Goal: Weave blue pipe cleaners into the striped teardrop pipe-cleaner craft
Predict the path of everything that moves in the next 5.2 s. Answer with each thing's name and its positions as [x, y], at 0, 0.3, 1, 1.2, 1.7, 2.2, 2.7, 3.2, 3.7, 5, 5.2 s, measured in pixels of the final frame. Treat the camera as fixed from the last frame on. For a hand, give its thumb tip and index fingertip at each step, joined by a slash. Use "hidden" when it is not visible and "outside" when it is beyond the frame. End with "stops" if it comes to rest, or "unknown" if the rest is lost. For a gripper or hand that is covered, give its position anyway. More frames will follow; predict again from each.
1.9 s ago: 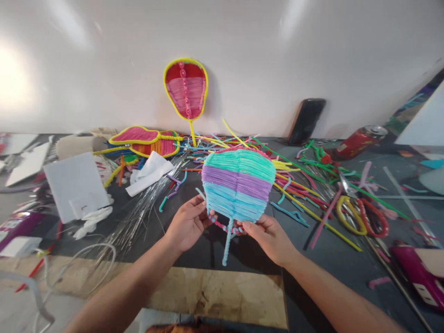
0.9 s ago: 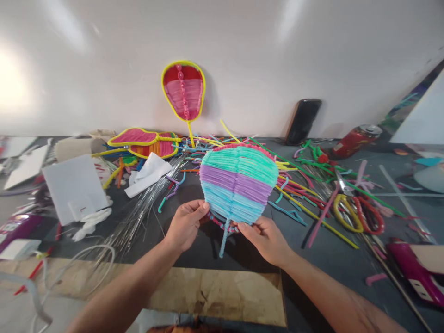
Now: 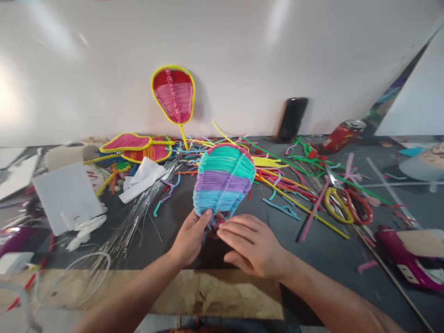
left hand: [212, 208]/[216, 212] [205, 204]/[208, 209] [222, 219]/[221, 215] [219, 217]/[221, 211] [221, 220]/[221, 214] [223, 224]/[219, 213] [227, 226]/[224, 218] [223, 222]/[221, 214] stops
right hand: [225, 258]/[217, 234] [245, 214]/[239, 206] [236, 220]/[232, 217] [239, 215]/[246, 203] [233, 219]/[234, 220] [232, 219]/[234, 223] [227, 221]/[231, 227] [229, 219]/[232, 224] [228, 220]/[232, 226] stops

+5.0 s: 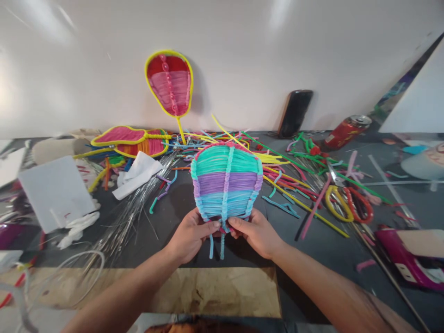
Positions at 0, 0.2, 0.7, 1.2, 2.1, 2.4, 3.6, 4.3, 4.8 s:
green, purple and blue striped pipe-cleaner craft: [226, 183] [226, 183] [223, 185] [223, 182] [216, 179] [220, 183] [230, 184] [236, 185] [225, 178]
left hand: [223, 222]/[220, 213] [222, 221]/[221, 210] [219, 217]/[218, 211] [216, 215]/[215, 209] [215, 212]/[213, 203] [217, 215]/[215, 207] [219, 219]/[215, 209] [219, 219]/[215, 210] [210, 213]/[204, 202]
right hand: [229, 219]/[232, 222] [229, 222]/[230, 225] [230, 217]/[228, 219] [235, 212]/[233, 214] [240, 205]/[243, 204] [225, 223]/[222, 220] [230, 217]/[226, 221] [231, 219]/[228, 220] [235, 213]/[234, 213]

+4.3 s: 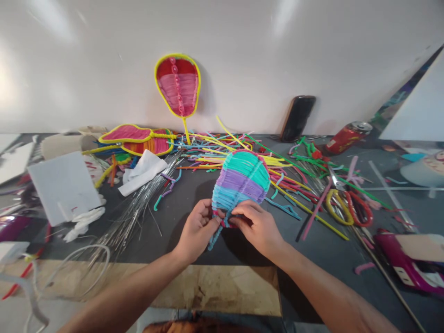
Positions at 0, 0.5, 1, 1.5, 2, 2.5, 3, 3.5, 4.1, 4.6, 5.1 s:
green, purple and blue striped pipe-cleaner craft: [240, 185] [230, 177] [232, 181] [231, 181] [242, 177] [230, 177] [236, 179] [234, 175] [237, 176] [236, 184] [249, 191]
left hand: [224, 217]/[220, 209] [215, 211]/[209, 200] [221, 212]/[212, 197] [219, 214]/[207, 194] [218, 219]/[221, 202] [217, 206]/[215, 201] [223, 212]/[223, 206] [216, 209]/[216, 204] [216, 211]/[215, 204] [228, 225]/[222, 200] [226, 221]/[232, 211]
right hand: [235, 218]/[232, 218] [239, 211]/[238, 212] [237, 215]/[236, 218] [233, 220]/[233, 220] [240, 215]/[241, 217] [250, 203]/[248, 203] [235, 214]/[234, 222] [236, 213]/[235, 218] [233, 216]/[236, 226] [237, 219]/[235, 224] [235, 224]/[226, 216]

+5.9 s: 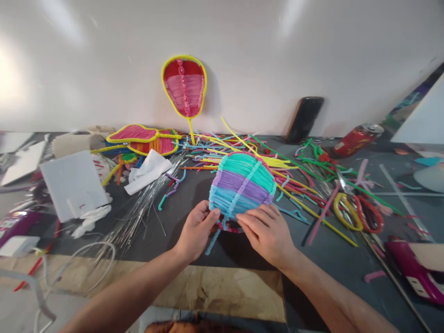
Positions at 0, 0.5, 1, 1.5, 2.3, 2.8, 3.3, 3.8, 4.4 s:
green, purple and blue striped pipe-cleaner craft: [241, 189] [241, 186] [240, 186] [239, 194] [219, 185] [218, 183] [219, 183] [221, 184] [212, 180]
left hand: [220, 209]/[219, 209] [223, 210]/[220, 208] [225, 213]/[223, 207] [228, 219]/[226, 212] [225, 215]/[226, 209] [226, 216]/[226, 208] [227, 217]/[227, 208] [230, 220]/[228, 211] [221, 210]/[220, 203]
right hand: [240, 220]/[237, 218] [236, 231]/[236, 231] [242, 221]/[239, 221] [245, 216]/[242, 215] [239, 226]/[235, 223] [241, 221]/[241, 222] [242, 221]/[243, 224] [244, 218]/[245, 223] [242, 224]/[232, 215]

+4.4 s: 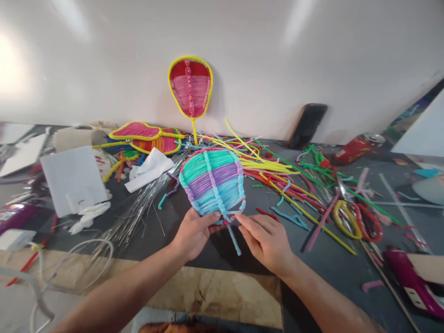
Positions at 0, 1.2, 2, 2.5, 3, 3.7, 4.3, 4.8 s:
green, purple and blue striped pipe-cleaner craft: [214, 181] [220, 183] [238, 195] [242, 194] [237, 191] stops
left hand: [222, 212]/[221, 205] [225, 215]/[224, 210] [230, 231]/[241, 218] [231, 242]/[242, 224] [231, 232]/[236, 221] [230, 224]/[228, 223] [229, 224]/[228, 224] [231, 227]/[231, 221]
right hand: [242, 227]/[233, 217] [240, 223]/[238, 225] [240, 235]/[252, 241] [237, 240]/[228, 223] [235, 235]/[242, 240] [235, 236]/[240, 244] [235, 238]/[240, 243] [236, 231]/[245, 241]

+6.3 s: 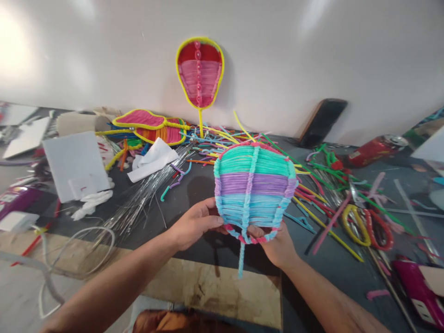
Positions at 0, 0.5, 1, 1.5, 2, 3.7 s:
right hand: [247, 225]/[247, 231] [245, 228]/[243, 230] [246, 226]/[242, 226] [243, 229]/[239, 234] [240, 227]/[245, 240] [241, 226]/[235, 216]

